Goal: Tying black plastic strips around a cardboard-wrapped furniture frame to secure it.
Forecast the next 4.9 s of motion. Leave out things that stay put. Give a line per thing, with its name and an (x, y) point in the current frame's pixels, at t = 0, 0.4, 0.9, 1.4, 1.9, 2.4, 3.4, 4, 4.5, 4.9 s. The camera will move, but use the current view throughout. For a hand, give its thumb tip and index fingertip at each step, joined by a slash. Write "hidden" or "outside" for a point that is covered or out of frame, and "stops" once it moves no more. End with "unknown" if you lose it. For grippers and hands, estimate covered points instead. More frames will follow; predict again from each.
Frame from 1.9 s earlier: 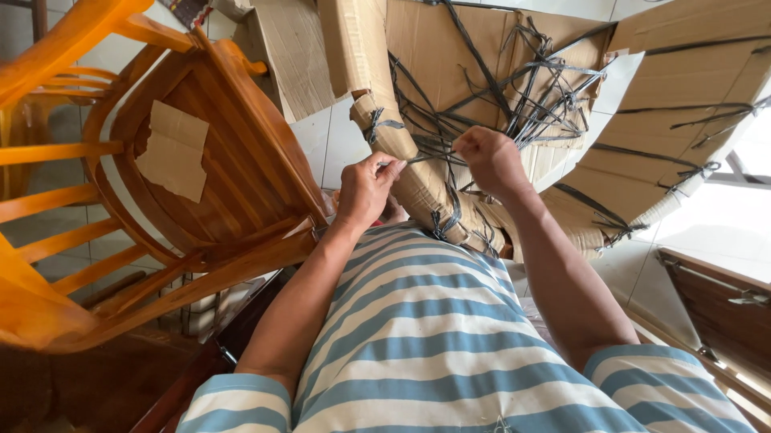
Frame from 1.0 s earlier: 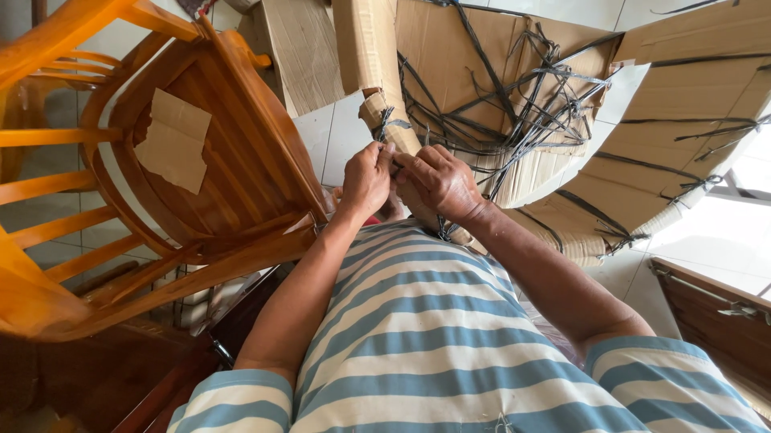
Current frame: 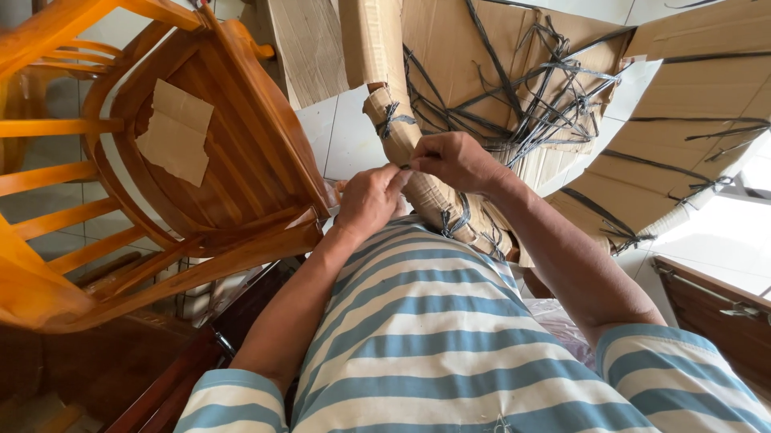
black plastic strip: (408, 167) (415, 162) (432, 165) (411, 157) (407, 155) (412, 152) (403, 157) (411, 151) (413, 162) (411, 163)
left hand: (410, 176)/(406, 188) (395, 174)/(398, 184) (423, 170)/(421, 158) (421, 167)/(417, 168) (408, 149)/(407, 147) (410, 172)/(398, 130) (406, 169)/(397, 137) (405, 164)/(408, 144) (412, 169)/(408, 162) (407, 167)/(400, 171)
right hand: (411, 167)/(412, 166) (438, 156)/(441, 160) (451, 167)/(453, 176) (418, 153)/(411, 148) (422, 158)/(420, 153) (416, 157)/(418, 154) (412, 164)/(408, 155) (412, 166)/(416, 167) stops

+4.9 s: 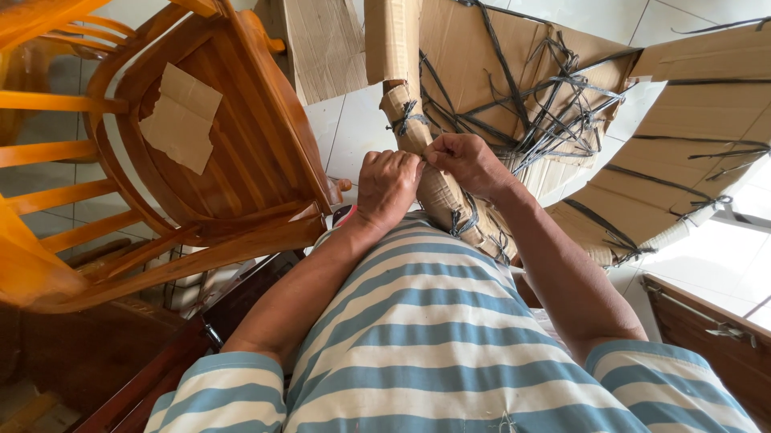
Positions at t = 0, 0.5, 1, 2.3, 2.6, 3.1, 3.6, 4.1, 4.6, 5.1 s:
black plastic strip: hidden hidden hidden hidden hidden (506, 146) (537, 130) (556, 122) (553, 150) (544, 166)
left hand: (421, 163)/(414, 167) (412, 170)/(407, 172) (410, 177)/(406, 177) (453, 99)/(460, 91) (455, 96)/(461, 89) (453, 105)/(459, 93) (453, 112)/(457, 101) (453, 114)/(459, 103) (544, 141)/(530, 167) (526, 160)/(527, 164)
right hand: (428, 160)/(427, 161) (433, 149)/(436, 148) (435, 148)/(435, 152) (509, 157)/(505, 152) (504, 159)/(502, 153) (504, 145)/(504, 148) (543, 127)/(539, 128) (565, 134)/(561, 115) (570, 161)/(561, 142) (571, 174)/(560, 163)

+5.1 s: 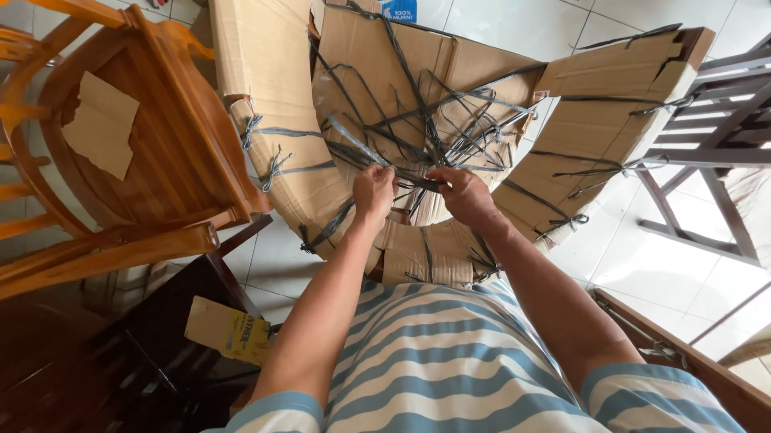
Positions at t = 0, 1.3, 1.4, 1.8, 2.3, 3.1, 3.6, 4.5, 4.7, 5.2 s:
black plastic strip: (412, 179) (348, 202) (345, 202) (353, 182) (344, 172) (393, 166) (377, 123) (323, 48) (321, 57) hidden
left hand: (391, 172)/(396, 176) (297, 239)/(313, 243) (289, 238)/(307, 242) (248, 218)/(264, 225) (174, 157)/(188, 164) (205, 68)/(178, 50) outside (230, 104)/(238, 112) (229, 100)/(238, 107) (206, 101)/(218, 104)
right hand: (439, 187)/(429, 176) (402, 175)/(396, 168) (404, 174)/(398, 166) (406, 171)/(405, 165) (374, 179)/(377, 169) (406, 182)/(411, 174) (378, 140)/(386, 137) (332, 63)/(331, 61) (318, 62)/(314, 59) (319, 64)/(314, 67)

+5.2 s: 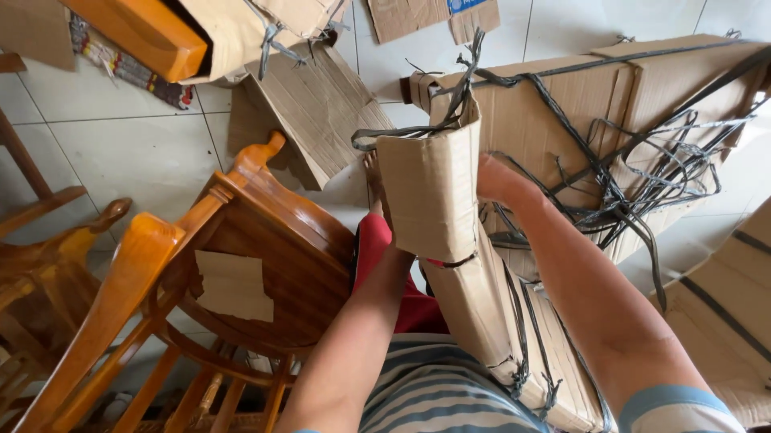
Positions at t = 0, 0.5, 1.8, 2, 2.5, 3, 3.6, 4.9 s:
black plastic strip: hidden hidden (476, 189) (483, 196) (505, 239) (511, 279) (453, 311) (435, 295)
left hand: (343, 254)/(352, 248) (337, 262)/(345, 252) (393, 255)/(391, 205) (379, 224)/(375, 209) (372, 258)/(378, 246) (425, 276)/(428, 275) (449, 301)/(455, 304) (432, 265)/(432, 293)
right hand: (472, 184)/(461, 183) (461, 181)/(455, 180) (499, 181)/(490, 177) (512, 193)/(505, 188) (560, 244)/(545, 244) (557, 290)/(545, 288) (454, 349)/(464, 333) (440, 311)/(448, 299)

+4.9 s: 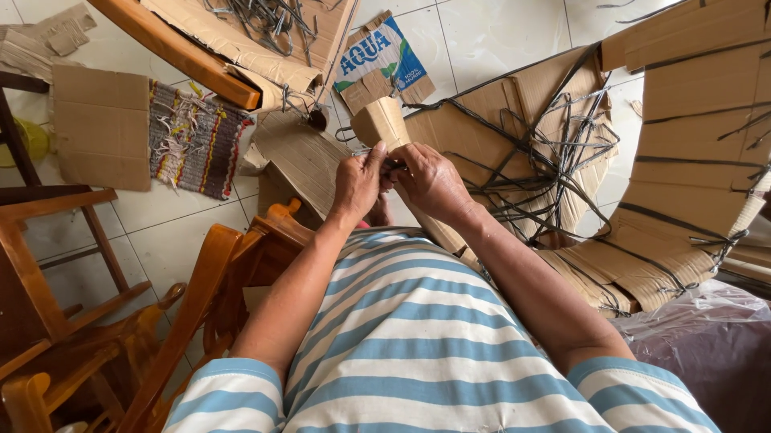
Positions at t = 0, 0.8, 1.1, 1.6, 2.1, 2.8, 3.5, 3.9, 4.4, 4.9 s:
black plastic strip: (390, 166) (389, 184) (396, 180) (401, 171) (395, 174) (397, 172) (400, 171) (404, 169) (406, 158) (402, 159)
left hand: (382, 145)/(391, 172) (385, 151)/(376, 155) (404, 191)/(396, 191) (384, 183)/(383, 189) (359, 185)/(361, 199) (371, 182)/(372, 194) (382, 178)/(381, 191) (387, 166)/(393, 178) (411, 168)/(409, 165) (406, 157)/(407, 161)
right hand: (396, 175)/(395, 160) (396, 177)/(401, 179) (397, 175)/(402, 174) (417, 154)/(419, 154) (418, 161)/(426, 161) (405, 158)/(412, 160) (451, 145)/(449, 155) (434, 146)/(437, 155) (409, 145)/(414, 150) (409, 152)/(403, 153)

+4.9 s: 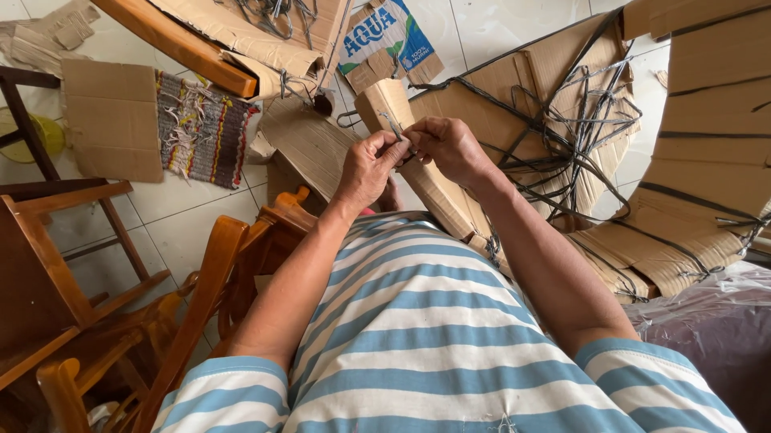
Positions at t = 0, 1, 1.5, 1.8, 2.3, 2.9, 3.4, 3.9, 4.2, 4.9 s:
left hand: (408, 142)/(409, 146) (398, 147)/(384, 120) (396, 155)/(389, 117) (395, 153)/(399, 121) (403, 154)/(400, 146) (390, 152)/(387, 160) (387, 159)/(384, 166) (285, 195)/(267, 180) (272, 221)/(258, 213) (485, 160)/(471, 163)
right hand: (411, 136)/(405, 138) (401, 146)/(403, 135) (401, 150)/(404, 147) (403, 150)/(406, 150) (408, 145)/(409, 153) (411, 136)/(414, 138) (420, 137)/(424, 141) (474, 190)/(477, 186) (489, 202)/(488, 198) (516, 164)/(512, 164)

